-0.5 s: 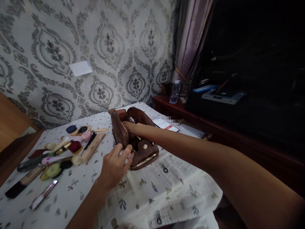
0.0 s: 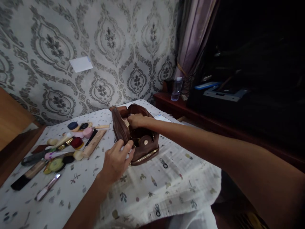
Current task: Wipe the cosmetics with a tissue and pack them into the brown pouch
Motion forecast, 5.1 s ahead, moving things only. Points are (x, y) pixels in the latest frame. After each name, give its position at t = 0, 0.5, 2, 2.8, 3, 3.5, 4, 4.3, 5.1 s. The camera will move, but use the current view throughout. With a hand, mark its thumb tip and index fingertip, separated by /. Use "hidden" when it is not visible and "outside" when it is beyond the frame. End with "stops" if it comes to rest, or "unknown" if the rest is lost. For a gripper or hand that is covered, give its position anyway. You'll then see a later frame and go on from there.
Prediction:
white tissue: (127, 151) (115, 156) (79, 114) (85, 178) (78, 173) (100, 160) (82, 164) (85, 167) (85, 157)
gold and black glittery compact: (84, 127) (84, 127) hidden (104, 157) (103, 159) (112, 162) (104, 159) (104, 157) (103, 156)
left hand: (131, 148)/(132, 143) (119, 152)/(120, 137) (85, 117)/(81, 112) (80, 183)/(83, 164) (70, 175)/(75, 166) (90, 176)/(100, 161) (83, 169)/(87, 160) (85, 170)/(90, 161) (84, 172)/(89, 154)
right hand: (128, 130)/(130, 124) (120, 113)/(125, 118) (95, 166)/(96, 172) (96, 171)/(96, 167) (96, 171)/(97, 170) (98, 171)/(98, 172) (96, 171)/(94, 165) (93, 167)/(95, 160) (101, 151)/(91, 152)

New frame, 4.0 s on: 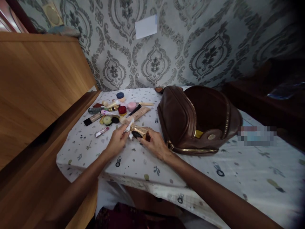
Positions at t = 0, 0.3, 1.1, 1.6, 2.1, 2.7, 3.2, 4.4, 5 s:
white tissue: (129, 127) (130, 131) (133, 123) (138, 133) (136, 126) (141, 137) (136, 137) (142, 135) (138, 133)
left hand: (130, 131)/(133, 126) (130, 133)/(135, 128) (130, 134)/(136, 122) (133, 137)/(142, 135) (134, 127)/(136, 122) (135, 137)/(143, 141) (130, 137)/(137, 136) (148, 152)/(147, 153) (141, 146)/(144, 146)
right hand: (139, 138)/(138, 133) (139, 134)/(141, 129) (147, 123)/(139, 121) (148, 124)/(140, 122) (145, 125)/(140, 123) (148, 123)/(139, 125) (149, 124)/(143, 122) unknown

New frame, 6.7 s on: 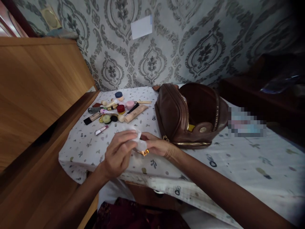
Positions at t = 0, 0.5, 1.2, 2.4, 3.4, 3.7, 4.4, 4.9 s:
white tissue: (138, 141) (123, 132) (138, 139) (125, 136) (138, 134) (125, 130) (131, 136) (136, 135)
gold and black glittery compact: (142, 149) (136, 138) (137, 128) (139, 126) (136, 139) (136, 131) (140, 126) (143, 128)
left hand: (131, 145)/(140, 145) (124, 132)/(125, 125) (132, 142)/(143, 142) (122, 136)/(128, 132) (131, 132)/(140, 129) (125, 129)/(132, 125) (127, 136)/(134, 131) (131, 136)/(135, 131)
right hand: (142, 145)/(129, 139) (141, 137)/(130, 133) (138, 133)/(134, 134) (144, 125)/(139, 125) (137, 139)/(133, 130) (140, 131)/(134, 128) (143, 125)/(140, 124) (140, 129)/(137, 120)

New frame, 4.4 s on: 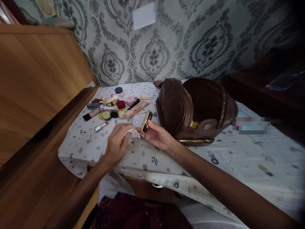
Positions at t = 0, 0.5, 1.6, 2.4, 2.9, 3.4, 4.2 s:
white tissue: (133, 133) (137, 132) (132, 133) (135, 140) (128, 136) (124, 131) (135, 123)
gold and black glittery compact: (142, 122) (145, 124) (144, 134) (138, 129) (136, 129) (136, 120) (215, 69)
left hand: (129, 133)/(135, 128) (133, 133)/(137, 127) (128, 132)/(132, 125) (134, 139)/(137, 136) (132, 134)/(131, 125) (132, 127)/(128, 125) (138, 124)/(139, 120)
right hand: (145, 121)/(142, 120) (142, 125)/(139, 116) (134, 139)/(133, 131) (139, 135)/(138, 118) (138, 134)/(134, 120) (142, 125)/(145, 112) (225, 66)/(224, 57)

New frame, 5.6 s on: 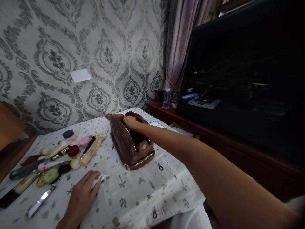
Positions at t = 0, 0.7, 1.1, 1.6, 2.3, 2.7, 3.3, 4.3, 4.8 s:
right hand: (123, 126)/(125, 123) (124, 126)/(125, 123) (125, 127)/(127, 124) (127, 125)/(128, 122) (133, 130)/(131, 129) (131, 128)/(129, 127) (127, 127)/(128, 124) unknown

